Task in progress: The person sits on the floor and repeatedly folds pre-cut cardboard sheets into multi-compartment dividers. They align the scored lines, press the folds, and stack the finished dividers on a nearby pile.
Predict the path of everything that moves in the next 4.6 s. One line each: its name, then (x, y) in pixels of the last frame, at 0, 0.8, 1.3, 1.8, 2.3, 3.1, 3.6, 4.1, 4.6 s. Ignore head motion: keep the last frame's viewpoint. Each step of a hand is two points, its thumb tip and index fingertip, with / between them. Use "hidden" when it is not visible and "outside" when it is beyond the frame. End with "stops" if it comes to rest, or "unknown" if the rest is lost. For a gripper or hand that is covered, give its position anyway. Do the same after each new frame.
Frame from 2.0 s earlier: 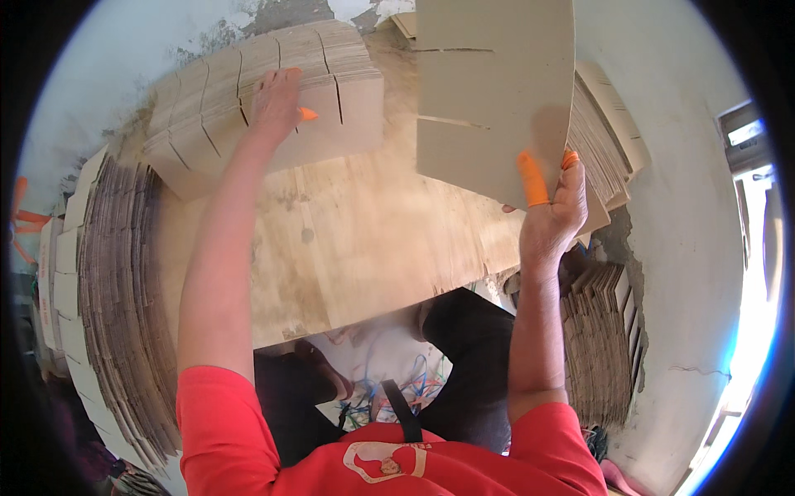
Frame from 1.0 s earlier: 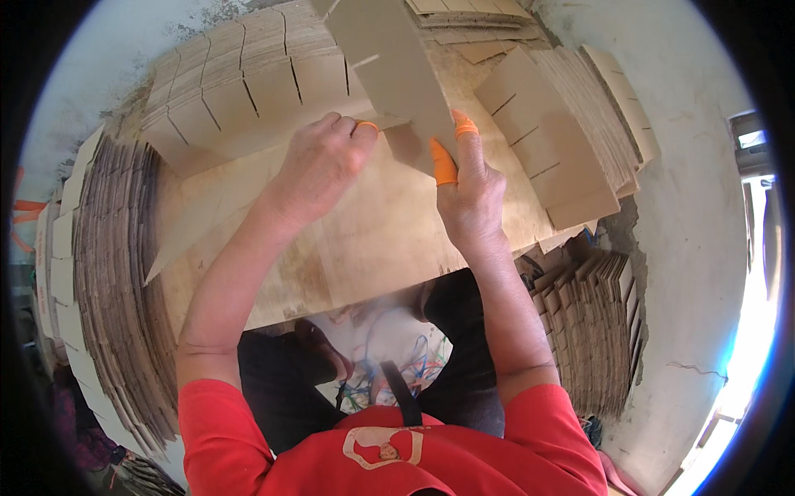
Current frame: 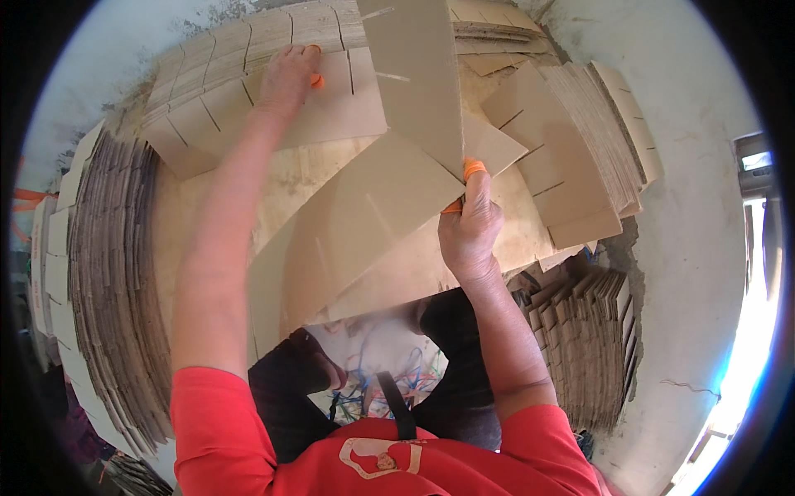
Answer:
short slotted cardboard sheet: (416, 77) (396, 86) (415, 75) (400, 79) (392, 79) (423, 109) (440, 122) (440, 140) (438, 145)
long slotted cardboard strip: (360, 223) (343, 238) (373, 234) (371, 243) (373, 249) (397, 308) (412, 322) stops
long slotted cardboard strip: (255, 118) (257, 146) (334, 190) (336, 201) (332, 214) (353, 259) (372, 285) (401, 285) (395, 284)
long slotted cardboard strip: hidden (240, 110) (240, 110) (245, 118) (236, 136) (266, 164) (257, 172) (265, 175) (276, 188)
left hand: (315, 77)/(313, 57) (354, 110)/(359, 112) (323, 79)/(307, 51) (312, 73)/(316, 63) (307, 75)/(318, 66) (355, 104)/(353, 100) (368, 111)/(359, 104) (368, 121)/(366, 114) (373, 125)/(367, 119)
right hand: (460, 194)/(460, 154) (447, 202)/(451, 140) (453, 213)/(462, 152) (449, 218)/(454, 158) (451, 221)/(454, 162) (477, 262)/(484, 206) (483, 281)/(495, 237) (482, 282)/(490, 235) (482, 278)/(488, 229)

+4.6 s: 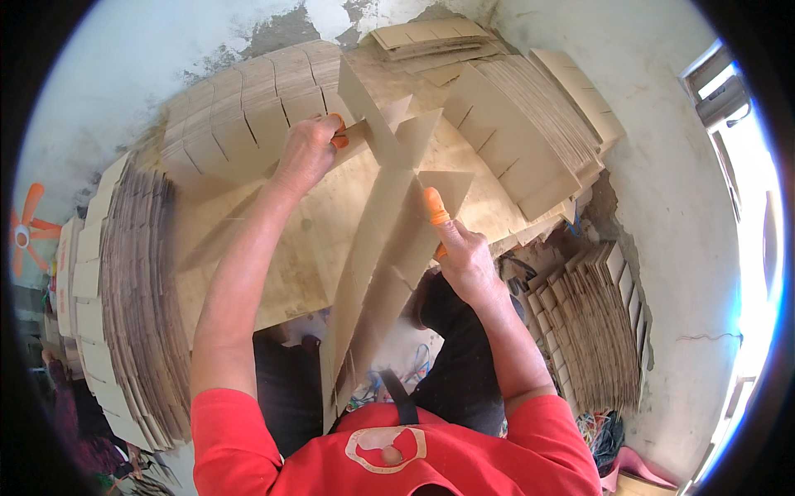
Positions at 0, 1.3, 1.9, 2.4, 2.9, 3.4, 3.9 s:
short slotted cardboard sheet: (384, 139) (399, 172) (411, 180) (420, 192) stops
long slotted cardboard strip: (393, 285) (382, 283) (356, 249) (361, 245) (366, 244) (357, 260) (365, 259)
long slotted cardboard strip: (366, 248) (359, 257) (339, 211) (361, 203) (278, 249) stops
long slotted cardboard strip: (273, 192) (272, 206) (294, 189) stops
short slotted cardboard sheet: (507, 140) (507, 140) (507, 140) (507, 140) (513, 131) (421, 146) (400, 165)
left hand: (341, 137)/(335, 133) (380, 196)/(358, 162) (280, 276)/(289, 225) (355, 197)/(350, 179) (335, 247)/(327, 229) (345, 257)/(340, 243) (360, 253)/(353, 241)
right hand: (446, 243)/(432, 193) (443, 223)/(423, 181) (444, 208)/(443, 194) (542, 156)/(554, 138) (563, 134)/(564, 130) (521, 172)/(522, 133) (492, 196)/(488, 151)

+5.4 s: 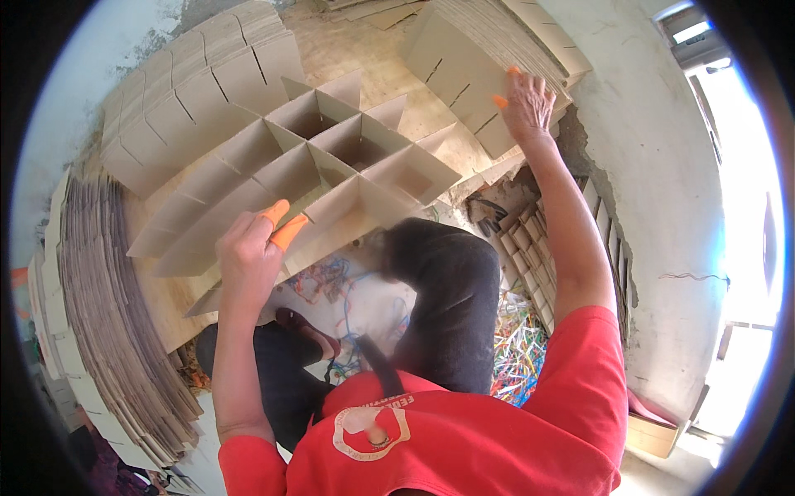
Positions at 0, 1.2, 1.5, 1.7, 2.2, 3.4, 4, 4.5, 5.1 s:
long slotted cardboard strip: (333, 213) (303, 238) (300, 237) (299, 239) (304, 234) (302, 234) (268, 256) (268, 256) (303, 231)
short slotted cardboard sheet: (462, 81) (282, 151) (284, 151) (275, 166) (270, 181) (281, 193) hidden hidden hidden
short slotted cardboard sheet: hidden hidden (433, 113) (433, 113) (433, 113) (414, 93) (190, 232) (197, 230) (264, 197)
left hand: (298, 224)/(282, 211) (286, 239)/(279, 231) (286, 236)/(277, 228) (285, 234)/(279, 226) (285, 227)/(280, 218) (249, 268)/(232, 252) (242, 264)/(238, 255) (242, 259)/(239, 249) (247, 256)/(228, 229)
right hand: (502, 91)/(508, 69) (362, 137)/(332, 85) (335, 132)/(306, 88) (324, 148)/(292, 115) (310, 202)/(280, 175) (472, 31)/outside (255, 163)/(214, 114) (234, 174)/(202, 140) (287, 158)/(272, 144)

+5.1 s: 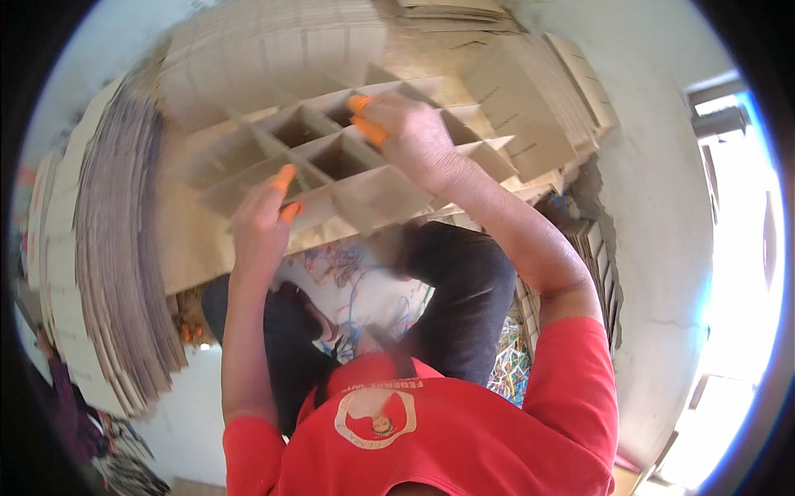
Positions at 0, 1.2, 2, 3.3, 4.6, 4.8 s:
long slotted cardboard strip: (366, 196) (314, 215) (286, 225) (302, 140) hidden hidden
long slotted cardboard strip: (323, 155) (323, 155) (323, 155) (291, 142) hidden hidden
long slotted cardboard strip: (286, 124) (286, 124) (286, 124) (299, 134) hidden hidden
short slotted cardboard sheet: (515, 109) (341, 114) (252, 169) hidden hidden hidden
left hand: (302, 205)/(295, 173) (262, 224)/(252, 208) (260, 219)/(259, 212) (255, 166)/(262, 141) (290, 185)/(281, 165) (296, 157)/(287, 138)
right hand: (375, 126)/(365, 111) (408, 90)/(401, 39) (278, 161)/(253, 126) (411, 134)/(392, 115) (561, 125)/(563, 121) (564, 122)/(565, 124)

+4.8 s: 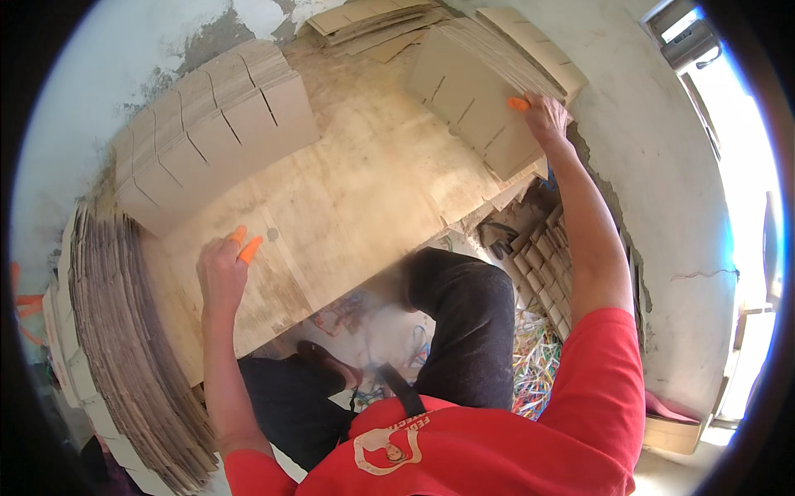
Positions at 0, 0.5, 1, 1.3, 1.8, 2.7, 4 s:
short slotted cardboard sheet: (475, 102) (430, 62) (348, 86) (330, 93) (330, 98) (322, 101) (309, 94)
long slotted cardboard strip: (224, 155) (224, 155) (211, 162) (211, 203) (215, 202) (241, 226) (304, 220)
left hand: (256, 244)/(241, 230) (239, 128)/(223, 103) (226, 117)/(229, 106) (259, 154)/(266, 145) (269, 155)/(278, 147) (289, 173)/(294, 165) (239, 123)/(241, 116)
right hand: (524, 102)/(526, 102) (475, 87)/(484, 86) (382, 109)/(394, 94) (361, 116)/(371, 86) (360, 117)/(371, 88) (354, 146)/(351, 100) (371, 166)/(351, 104)

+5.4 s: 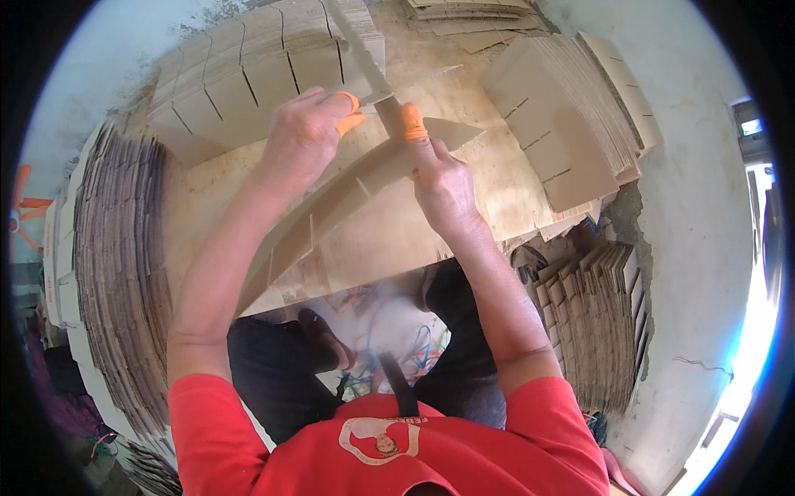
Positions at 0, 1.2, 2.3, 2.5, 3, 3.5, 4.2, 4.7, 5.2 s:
short slotted cardboard sheet: (370, 74) (371, 56) (402, 100) (410, 129) (459, 153) (460, 174) stops
long slotted cardboard strip: (342, 205) (354, 214) (403, 275) (410, 283) (413, 265) (401, 244) (385, 245) (371, 250) (361, 248)
long slotted cardboard strip: (292, 136) (315, 179) (377, 247) (380, 260) (380, 223) (349, 205) stops
long slotted cardboard strip: (255, 102) (243, 120) (232, 129) (267, 120) (300, 145) (285, 149) stops
short slotted cardboard sheet: (544, 126) (544, 126) (544, 126) (544, 126) (544, 126) (544, 126) (548, 114) (583, 131) (443, 151)
left hand: (347, 119)/(347, 110) (296, 58)/(308, 46) (328, 74)/(327, 74) (344, 118)/(335, 92) (313, 346)/(347, 316) (357, 256)/(333, 186) (329, 252)/(324, 237) (325, 247)/(319, 233) (337, 250)/(329, 240)
right hand: (430, 168)/(410, 113) (437, 178)/(426, 117) (463, 222)/(445, 156) (468, 213)/(449, 164) (502, 183)/(479, 156) (588, 148)/(603, 129) (593, 135)/(599, 137) (632, 126)/(645, 98) (537, 183)/(538, 112)

